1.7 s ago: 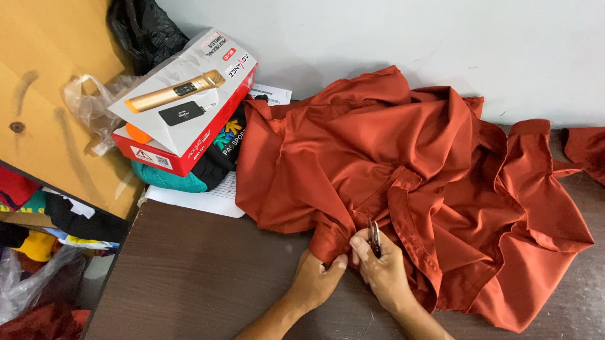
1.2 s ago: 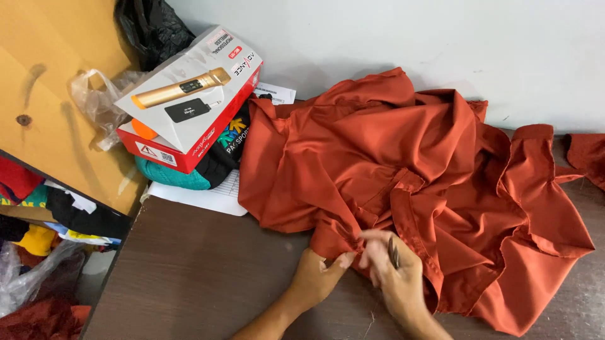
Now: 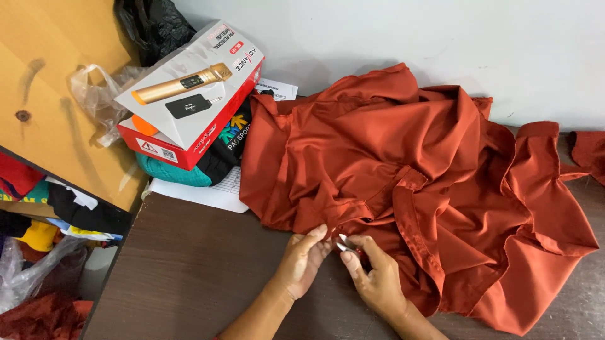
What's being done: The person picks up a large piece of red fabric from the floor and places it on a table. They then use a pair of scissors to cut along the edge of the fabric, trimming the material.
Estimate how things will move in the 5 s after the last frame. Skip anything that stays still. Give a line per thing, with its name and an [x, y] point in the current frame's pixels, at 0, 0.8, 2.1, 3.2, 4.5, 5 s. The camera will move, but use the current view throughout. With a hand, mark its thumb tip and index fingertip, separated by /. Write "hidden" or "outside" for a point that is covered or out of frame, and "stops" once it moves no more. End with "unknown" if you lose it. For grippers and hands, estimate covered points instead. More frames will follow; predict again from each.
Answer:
small thread snips: [352, 249] [379, 236] [366, 251] [369, 251] [357, 242] [357, 241]
left hand: [327, 227]/[332, 236] [363, 262]/[359, 249] [340, 241]/[342, 239] [334, 236]/[336, 233] [331, 233]/[336, 229] [337, 237]/[339, 231]
right hand: [345, 255]/[346, 244] [363, 237]/[369, 255] [347, 246]/[348, 259] [351, 245]/[348, 248] [348, 244]/[358, 233] [350, 243]/[356, 233]

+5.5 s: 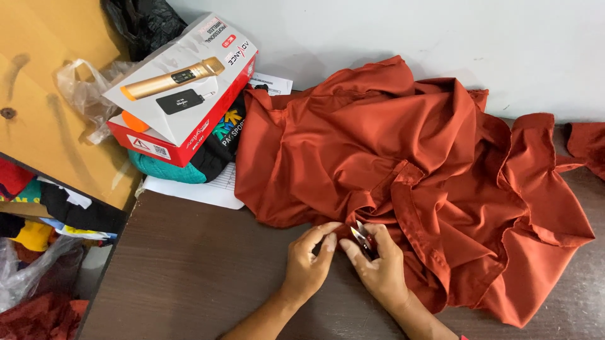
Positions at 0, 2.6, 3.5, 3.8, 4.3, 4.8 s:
right hand: [347, 241]/[357, 234] [346, 234]/[363, 251] [353, 239]/[356, 234] [353, 236]/[357, 231] [367, 240]/[354, 231] [345, 238]/[350, 233]

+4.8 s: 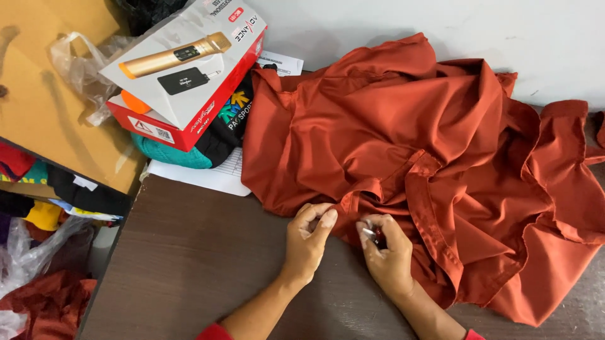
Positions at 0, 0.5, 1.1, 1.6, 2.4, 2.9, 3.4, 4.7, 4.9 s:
small thread snips: [374, 236] [377, 236] [357, 239] [377, 232] [364, 265] [402, 234] [384, 221] [372, 245] [383, 237]
left hand: [334, 214]/[340, 213] [344, 227]/[341, 225] [329, 220]/[335, 224] [329, 223]/[333, 225] [333, 222]/[332, 217] [330, 217]/[332, 210] [307, 207]/[305, 200] [345, 219]/[343, 238] [347, 221]/[353, 226]
right hand: [355, 229]/[362, 225] [361, 231]/[362, 227] [347, 242]/[359, 233] [365, 233]/[365, 236] [353, 259]/[348, 258] [384, 220]/[390, 222] [373, 213]/[378, 209] [365, 231]/[360, 232] [360, 229]/[367, 225]

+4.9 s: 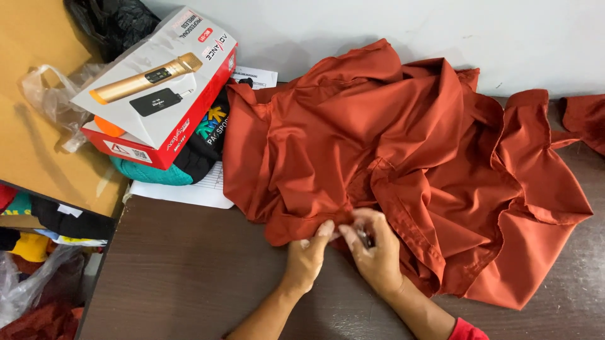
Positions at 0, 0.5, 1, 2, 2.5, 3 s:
small thread snips: [365, 236] [355, 250] [349, 229] [348, 231] stops
left hand: [330, 224]/[336, 228] [320, 217]/[321, 223] [320, 214]/[321, 210] [319, 215]/[326, 215] [319, 214]/[326, 210] [321, 217]/[325, 216]
right hand: [343, 231]/[349, 226] [331, 245]/[339, 242] [338, 233]/[346, 224] stops

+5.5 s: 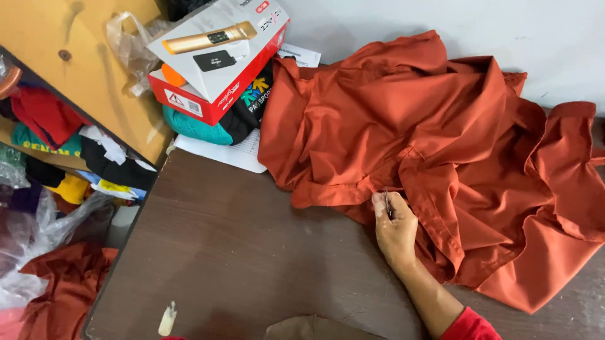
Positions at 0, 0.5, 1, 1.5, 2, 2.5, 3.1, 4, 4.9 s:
small thread snips: [389, 206] [387, 205] [386, 205] [383, 209] [355, 238] [374, 213] [391, 209] [373, 224] [361, 216]
right hand: [378, 195]/[376, 205] [377, 195]/[374, 205] [375, 193]/[379, 210] [367, 205]/[359, 209] [332, 242]/[330, 245] [359, 213]/[365, 190] [377, 198]/[375, 195] [362, 217]/[360, 209] [350, 220]/[361, 209]

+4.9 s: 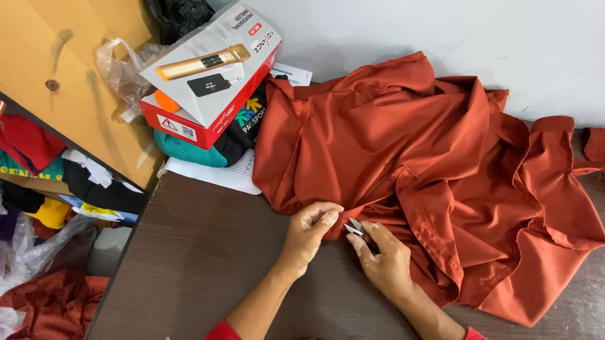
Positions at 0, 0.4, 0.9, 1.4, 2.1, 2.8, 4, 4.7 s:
small thread snips: [361, 233] [360, 236] [360, 233] [358, 236] [359, 263] [370, 256] [354, 255] [361, 238]
left hand: [337, 212]/[344, 210] [338, 213]/[345, 211] [337, 212]/[343, 209] [339, 213]/[345, 212] [339, 220]/[348, 218] [342, 226]/[351, 221] [337, 221]/[346, 215] [337, 221]/[342, 225]
right hand: [350, 238]/[361, 226] [349, 238]/[356, 229] [350, 236]/[349, 235] [346, 240]/[352, 232] [343, 257]/[342, 258] [348, 246]/[354, 247] [341, 257]/[343, 246] [351, 240]/[360, 230]

